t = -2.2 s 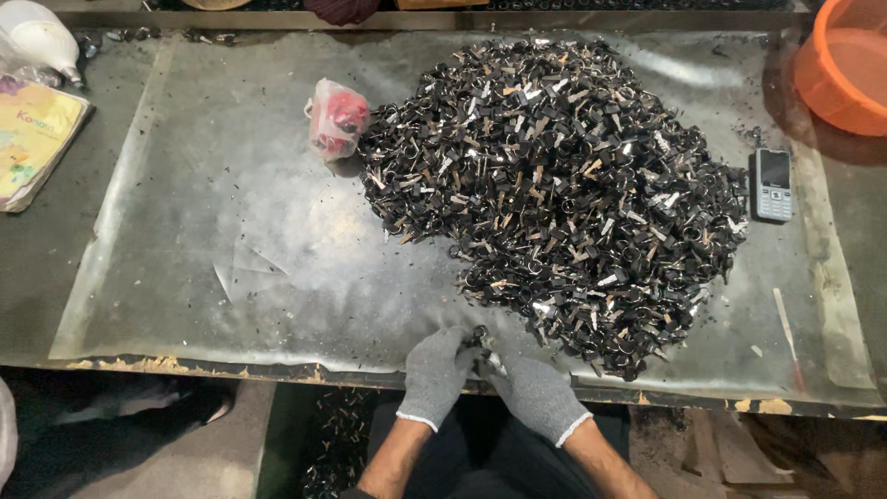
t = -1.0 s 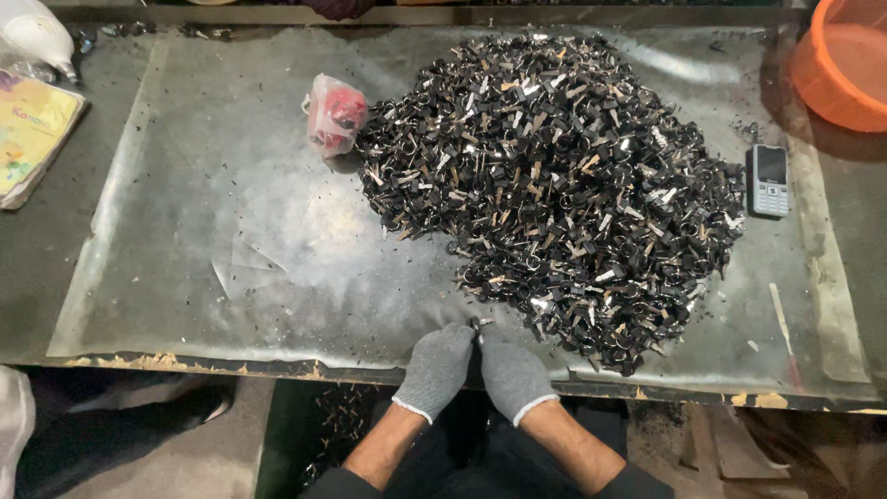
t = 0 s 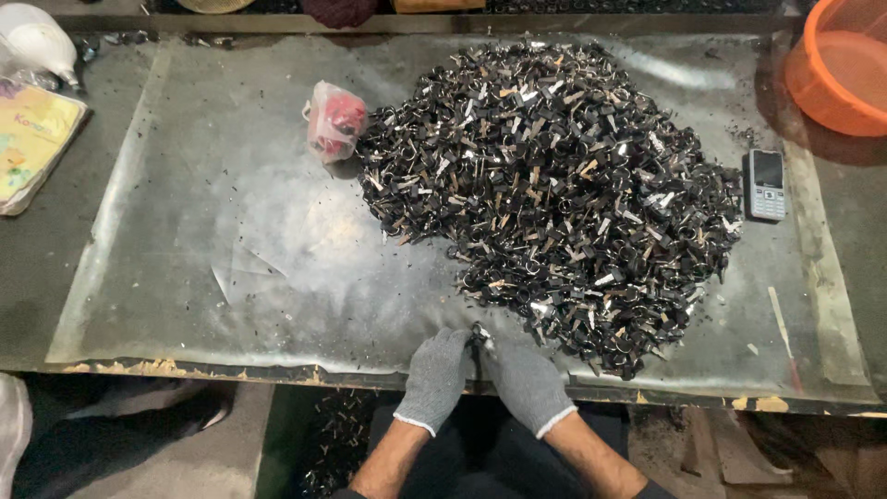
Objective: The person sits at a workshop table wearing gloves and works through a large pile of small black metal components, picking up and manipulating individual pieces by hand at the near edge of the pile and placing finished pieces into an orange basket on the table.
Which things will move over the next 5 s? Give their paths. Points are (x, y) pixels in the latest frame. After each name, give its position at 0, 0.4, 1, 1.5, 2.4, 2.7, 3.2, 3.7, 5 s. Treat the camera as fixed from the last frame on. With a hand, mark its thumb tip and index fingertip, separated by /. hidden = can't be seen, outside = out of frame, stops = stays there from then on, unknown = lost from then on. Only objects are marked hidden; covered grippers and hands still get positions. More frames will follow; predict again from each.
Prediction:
left hand: (458, 353)/(467, 333) (462, 355)/(474, 334) (464, 358)/(454, 359) (470, 364)/(455, 368) (466, 348)/(467, 342) (456, 353)/(468, 337) (460, 349)/(468, 339) (461, 354)/(475, 333) (464, 356)/(460, 357)
right hand: (490, 358)/(495, 331) (481, 359)/(488, 350) (497, 371)/(497, 339) (487, 361)/(488, 315) (487, 352)/(490, 321) (490, 348)/(495, 315) (484, 352)/(482, 319) (487, 358)/(493, 313) (483, 365)/(484, 342)

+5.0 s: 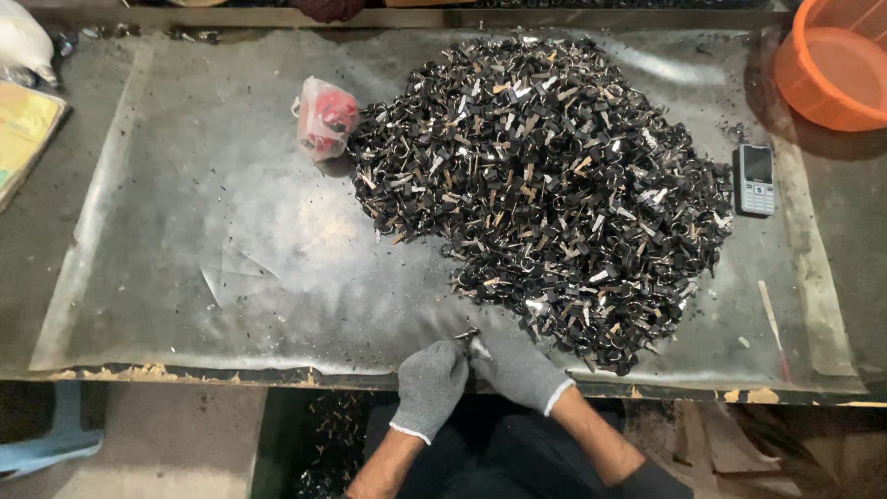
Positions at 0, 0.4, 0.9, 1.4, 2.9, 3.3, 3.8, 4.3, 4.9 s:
small silver metal hand tool: (478, 348) (489, 353) (487, 355) (489, 362) (481, 349) (489, 345) (484, 354) stops
black-headed keys on ring: (466, 337) (432, 364) hidden hidden hidden hidden hidden hidden hidden
left hand: (460, 355)/(456, 356) (422, 370)/(420, 364) (464, 306)/(463, 287) (463, 354)/(458, 327) (466, 354)/(466, 348) stops
right hand: (479, 363)/(479, 341) (483, 363)/(494, 318) (492, 369)/(492, 332) (487, 369)/(483, 332) (492, 365)/(488, 341) (488, 358)/(497, 308) (493, 366)/(495, 329) (487, 362)/(496, 348) (495, 364)/(494, 355)

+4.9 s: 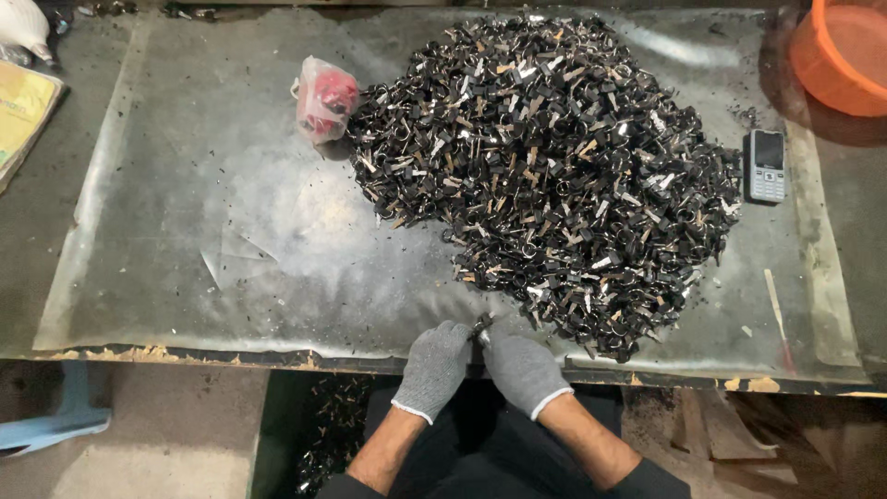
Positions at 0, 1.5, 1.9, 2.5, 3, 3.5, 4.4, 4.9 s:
small silver metal hand tool: (484, 337) (482, 328) (476, 344) (479, 332) (464, 361) (488, 347) (484, 330) (480, 327)
black-headed keys on ring: hidden hidden hidden hidden hidden (495, 316) (475, 314) (477, 313)
left hand: (462, 345)/(466, 336) (454, 339)/(455, 310) (457, 342)/(449, 342) (462, 346)/(451, 348) (455, 326)/(460, 312) (480, 316)/(494, 292) (462, 330)/(460, 324) (462, 336)/(463, 332)
right hand: (494, 351)/(494, 342) (471, 340)/(480, 335) (483, 355)/(490, 349) (478, 347)/(484, 320) (467, 370)/(475, 354) (491, 357)/(493, 332) (480, 341)/(483, 330) (489, 335)/(495, 321)

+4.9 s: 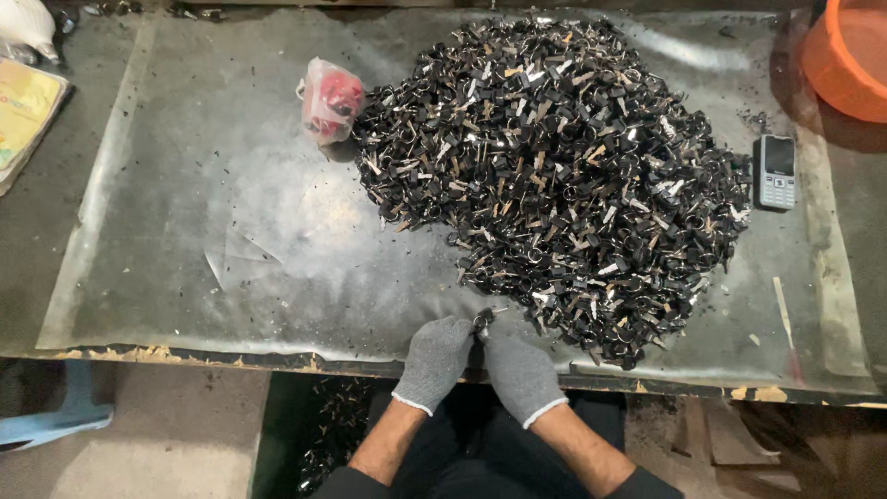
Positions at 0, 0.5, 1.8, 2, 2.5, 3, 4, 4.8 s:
small silver metal hand tool: (485, 333) (482, 335) (494, 344) (492, 336) (510, 339) (518, 336) (490, 340) (491, 333)
black-headed keys on ring: (482, 319) (479, 311) (413, 363) hidden hidden hidden hidden hidden
left hand: (467, 341)/(468, 337) (466, 343)/(475, 327) (394, 370)/(394, 368) (464, 308)/(463, 283) (485, 335)/(481, 321) (482, 365)/(483, 331) (468, 342)/(470, 331) (466, 343)/(469, 331)
right hand: (494, 341)/(500, 327) (490, 347)/(492, 335) (494, 345)/(495, 333) (485, 351)/(491, 322) (490, 356)/(507, 308) (490, 361)/(493, 332) (486, 349)/(499, 303) (492, 342)/(495, 298)

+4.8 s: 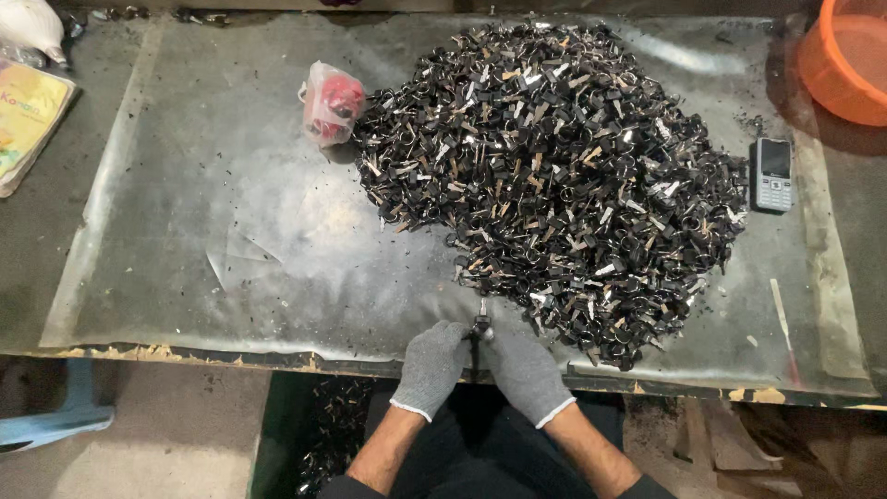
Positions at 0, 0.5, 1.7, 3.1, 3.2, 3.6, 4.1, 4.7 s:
black-headed keys on ring: (481, 320) (479, 318) (472, 331) (469, 324) (475, 321) (483, 317) (478, 331) (457, 337)
left hand: (464, 343)/(467, 332) (460, 348)/(464, 325) (464, 356)/(462, 357) (460, 343)/(463, 335) (461, 343)/(463, 338) (461, 345)/(470, 326) (464, 346)/(459, 344) (449, 352)/(437, 349)
right hand: (489, 342)/(493, 300) (492, 349)/(497, 331) (486, 358)/(491, 346) (488, 344)/(490, 332) (489, 344)/(493, 327) (484, 354)/(487, 342) (498, 358)/(499, 333) (486, 352)/(490, 329)

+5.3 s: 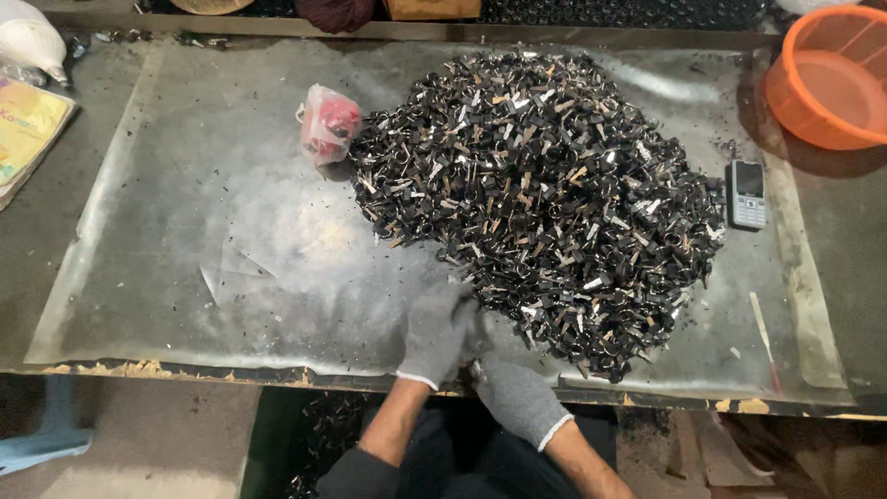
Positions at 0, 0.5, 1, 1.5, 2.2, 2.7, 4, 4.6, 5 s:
small silver metal hand tool: (477, 369) (478, 383) (479, 352) (474, 351) (477, 349) (471, 359) (508, 350) (474, 347) hidden
black-headed keys on ring: hidden hidden hidden hidden hidden hidden (496, 338) (465, 332) (462, 329)
left hand: (466, 306)/(467, 291) (473, 349)/(471, 337) (461, 357)/(461, 346) (459, 358)/(461, 351) (458, 362)/(455, 351) (459, 367)/(451, 366) (487, 348)/(493, 330) (458, 351)/(460, 341) (454, 352)/(459, 339)
right hand: (479, 380)/(483, 357) (480, 391)/(481, 371) (476, 363)/(481, 330) (489, 361)/(494, 329) (479, 356)/(484, 325) (472, 374)/(478, 365) (506, 367)/(513, 361) (484, 360)/(485, 330) (483, 357)/(486, 347)

